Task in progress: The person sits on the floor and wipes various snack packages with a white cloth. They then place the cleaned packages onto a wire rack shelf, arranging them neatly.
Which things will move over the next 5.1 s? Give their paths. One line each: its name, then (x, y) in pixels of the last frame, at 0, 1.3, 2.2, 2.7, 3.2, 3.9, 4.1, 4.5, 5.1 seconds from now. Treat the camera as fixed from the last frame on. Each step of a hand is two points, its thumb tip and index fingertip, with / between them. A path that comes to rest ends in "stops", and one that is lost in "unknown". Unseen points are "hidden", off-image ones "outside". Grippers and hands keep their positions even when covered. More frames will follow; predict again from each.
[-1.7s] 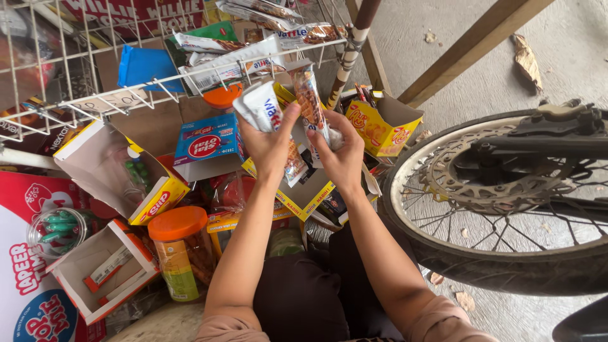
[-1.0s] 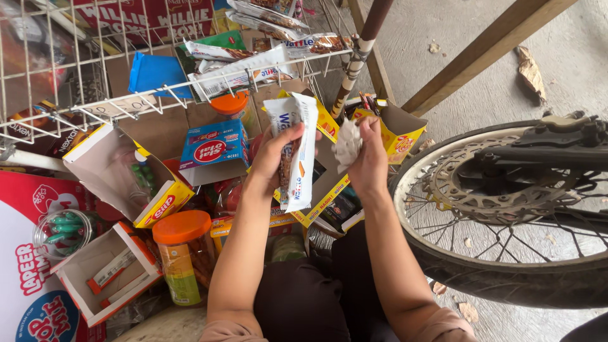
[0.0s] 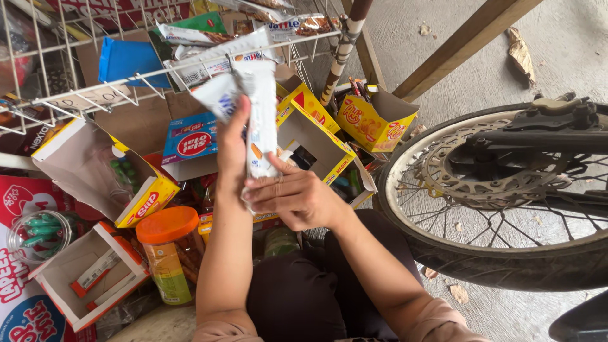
white cloth: (251, 197) (325, 137) (291, 141) (302, 151) (310, 150) (279, 121) (273, 155) (245, 195) (286, 123)
bunch of white Waffle snack packets: (226, 100) (258, 110) (268, 123) (255, 125) (261, 127) (276, 157) (269, 146) (243, 138) (285, 156)
white Waffle snack packet: (261, 123) (304, 143) (278, 142) hidden hidden hidden hidden hidden hidden
white Waffle snack packet: hidden hidden hidden (299, 193) (293, 185) (304, 162) (306, 157) (313, 143) hidden
open yellow Nabati box: (304, 150) (304, 150) (305, 152) (276, 146) stops
left hand: (240, 98)/(253, 91) (278, 128)/(254, 111) (269, 145)/(254, 127) (257, 104)/(258, 101) (239, 105)/(266, 101) (266, 108)/(290, 107) (247, 105)/(276, 109) (214, 96)/(250, 99) (276, 113)/(295, 112)
right hand: (282, 199)/(265, 210) (312, 128)/(330, 113) (291, 148)/(294, 114) (278, 158)/(280, 137) (288, 151)/(291, 133) (297, 147)/(282, 135) (291, 168)/(268, 164) (281, 201)/(266, 209) (306, 145)/(294, 138)

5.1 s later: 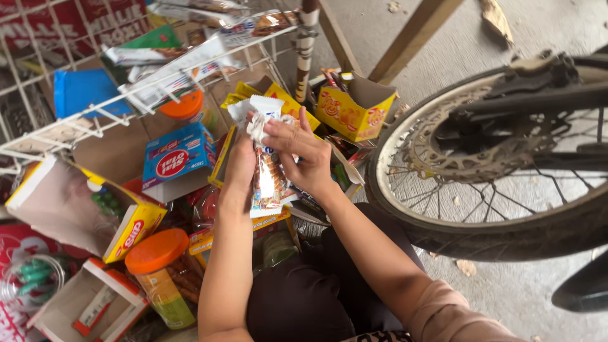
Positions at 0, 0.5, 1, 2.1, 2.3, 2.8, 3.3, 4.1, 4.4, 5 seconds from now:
white cloth: (257, 127) (272, 118) (329, 96) (347, 97) (357, 90) (356, 98) (409, 88) (346, 99) (363, 66) (409, 63)
bunch of white Waffle snack packets: (265, 160) (255, 161) (300, 113) (320, 53) (322, 48) (343, 61) (350, 94) (335, 79) (351, 81) (350, 94)
left hand: (247, 118)/(268, 114) (233, 115)/(252, 112) (291, 62)/(306, 68) (312, 11)/(329, 32) (322, 18)/(319, 23) (358, 44)/(350, 34) (364, 71)/(366, 91) (336, 39)/(348, 60) (354, 51)/(362, 56) (372, 63)/(380, 72)
right hand: (283, 146)/(268, 141) (271, 155)/(253, 138) (325, 135)/(311, 120) (360, 128)/(348, 114) (356, 111)/(355, 87) (346, 109)/(349, 81) (402, 87)/(416, 86) (353, 114)/(340, 95) (362, 94)/(357, 72) (392, 82)/(394, 54)

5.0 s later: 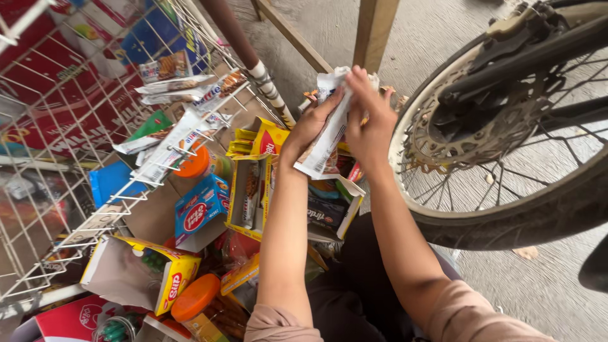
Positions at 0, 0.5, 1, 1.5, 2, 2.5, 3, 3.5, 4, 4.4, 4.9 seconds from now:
white cloth: (369, 82) (368, 119) (313, 146) (309, 152) (293, 163) (303, 170) (311, 156) (288, 120) (312, 126) (338, 104) (387, 90)
bunch of white Waffle snack packets: (327, 123) (330, 121) (279, 127) (229, 190) (249, 164) (266, 165) (254, 170) (289, 173) (292, 91) (321, 124) (349, 130)
white Waffle snack packet: hidden (340, 118) (292, 136) (288, 147) (267, 176) (278, 179) (290, 181) stops
white Waffle snack packet: hidden hidden (274, 203) (274, 203) (267, 181) hidden hidden hidden hidden hidden hidden
open yellow Nabati box: (251, 198) (251, 198) (251, 198) (261, 202) (298, 175) (314, 169) (311, 174) (320, 190) stops
left hand: (336, 91)/(351, 93) (335, 92)/(347, 97) (288, 129)/(284, 114) (250, 196)/(229, 188) (262, 174)/(254, 164) (278, 181)/(263, 156) (277, 174)/(261, 161) (263, 131)/(298, 128) (259, 50)/(294, 55) (305, 74)/(327, 71) (347, 74)/(365, 79)
right hand: (359, 103)/(350, 79) (377, 94)/(366, 92) (295, 155)/(295, 140) (294, 159)/(295, 138) (298, 175)/(283, 165) (300, 179)/(292, 169) (300, 168)/(302, 153) (302, 148)/(289, 131) (329, 151)/(309, 137) (338, 132)/(327, 109) (373, 116)/(374, 90)

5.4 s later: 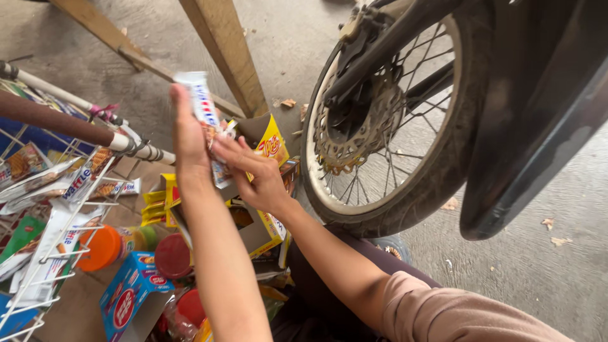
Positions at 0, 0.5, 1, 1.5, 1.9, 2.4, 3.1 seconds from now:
white cloth: (225, 135) (248, 97) (229, 121) (209, 145) (259, 106) (251, 137) (243, 159)
bunch of white Waffle snack packets: (207, 125) (237, 151) (217, 118) (197, 134) (234, 152) (217, 192) (212, 225)
open yellow Nabati box: (242, 226) (242, 226) (242, 226) (242, 226) (242, 226) (242, 226) (237, 213)
left hand: (170, 87)/(197, 83) (222, 110)/(237, 101) (204, 109)/(183, 91) (167, 116)/(193, 92) (224, 129)/(243, 110) (223, 173)/(208, 147) (227, 222)/(201, 209)
right hand: (238, 166)/(217, 144) (256, 128)/(245, 102) (236, 149)/(228, 121) (225, 171)/(194, 158) (251, 131)/(235, 105) (257, 131)/(246, 127) (253, 168)/(243, 151)

